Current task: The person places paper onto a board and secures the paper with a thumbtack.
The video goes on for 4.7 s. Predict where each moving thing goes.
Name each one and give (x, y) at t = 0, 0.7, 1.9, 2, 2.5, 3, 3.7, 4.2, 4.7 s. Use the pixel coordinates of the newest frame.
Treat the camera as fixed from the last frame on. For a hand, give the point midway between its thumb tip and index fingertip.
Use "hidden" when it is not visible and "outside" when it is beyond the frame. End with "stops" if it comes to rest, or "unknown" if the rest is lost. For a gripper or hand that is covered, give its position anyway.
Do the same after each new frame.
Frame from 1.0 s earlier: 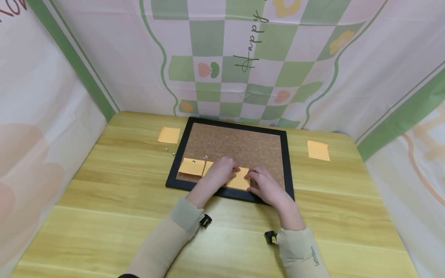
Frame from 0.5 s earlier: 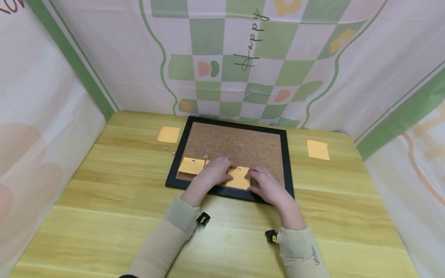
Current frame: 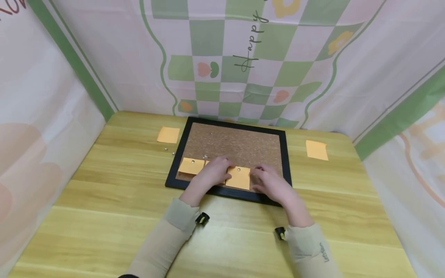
orange square paper note: (317, 151) (317, 151) (314, 149) (314, 149) (317, 155) (315, 158) (312, 153) (302, 160) (288, 169)
right hand: (260, 181) (295, 157) (324, 144) (324, 144) (329, 149) (328, 150) (325, 145) (315, 152) (303, 161)

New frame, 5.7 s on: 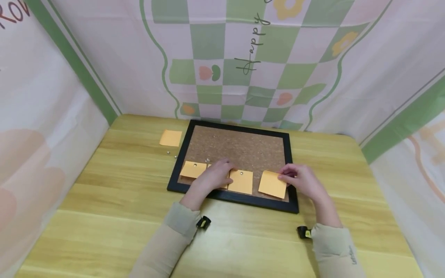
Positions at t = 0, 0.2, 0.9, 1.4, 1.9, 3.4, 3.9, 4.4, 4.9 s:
left hand: (245, 175) (245, 175) (245, 175) (245, 175) (244, 175) (245, 175) (245, 172) (225, 158) (190, 148)
right hand: (288, 176) (285, 177) (280, 178) (280, 177) (279, 178) (274, 184) (273, 185) (275, 185) (278, 185)

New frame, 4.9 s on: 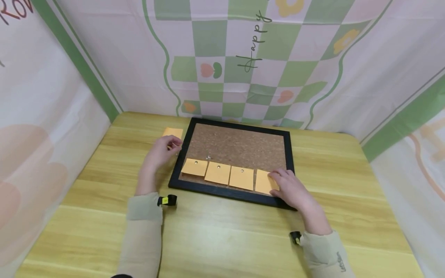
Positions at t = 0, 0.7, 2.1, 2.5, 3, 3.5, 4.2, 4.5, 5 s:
small silver thumbtack: hidden hidden hidden hidden (178, 150) (182, 150) (187, 146) (191, 147) (200, 148)
left hand: (191, 146) (186, 152) (186, 154) (185, 153) (187, 150) (189, 149) (196, 142) (201, 144) (209, 147)

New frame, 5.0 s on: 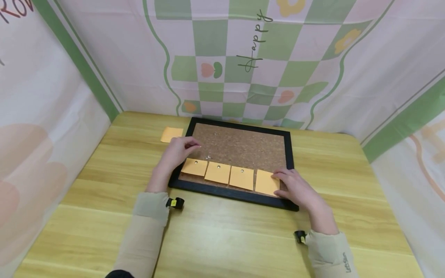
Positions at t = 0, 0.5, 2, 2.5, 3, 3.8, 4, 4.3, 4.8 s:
small silver thumbtack: (200, 148) (215, 153) (262, 172) (267, 172) (268, 173) (268, 173) (267, 173) hidden hidden
left hand: (210, 146) (224, 152) (271, 172) (275, 172) stops

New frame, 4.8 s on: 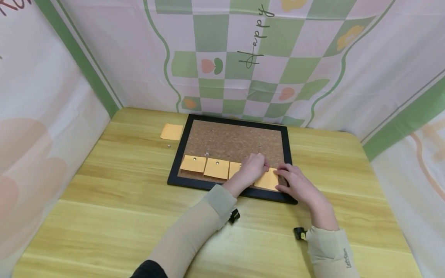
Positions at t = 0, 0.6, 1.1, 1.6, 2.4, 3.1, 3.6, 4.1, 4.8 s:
left hand: (278, 168) (277, 167) (277, 167) (276, 167) (276, 169) (275, 171) (272, 170) (249, 154) (207, 137)

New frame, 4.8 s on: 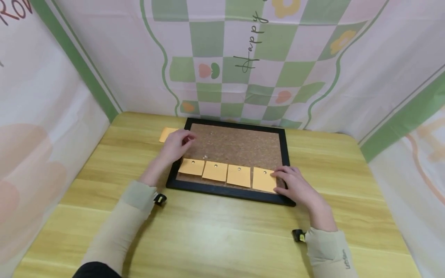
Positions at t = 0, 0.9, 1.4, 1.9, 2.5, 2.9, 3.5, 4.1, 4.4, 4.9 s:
orange square paper note: (168, 134) (170, 135) (170, 135) (170, 135) (169, 132) (173, 130) (189, 132) (211, 135) (224, 140) (241, 148)
left hand: (205, 140) (174, 130) (170, 134) (170, 135) (167, 130) (174, 123) (196, 124) (215, 129) (228, 132) (246, 139)

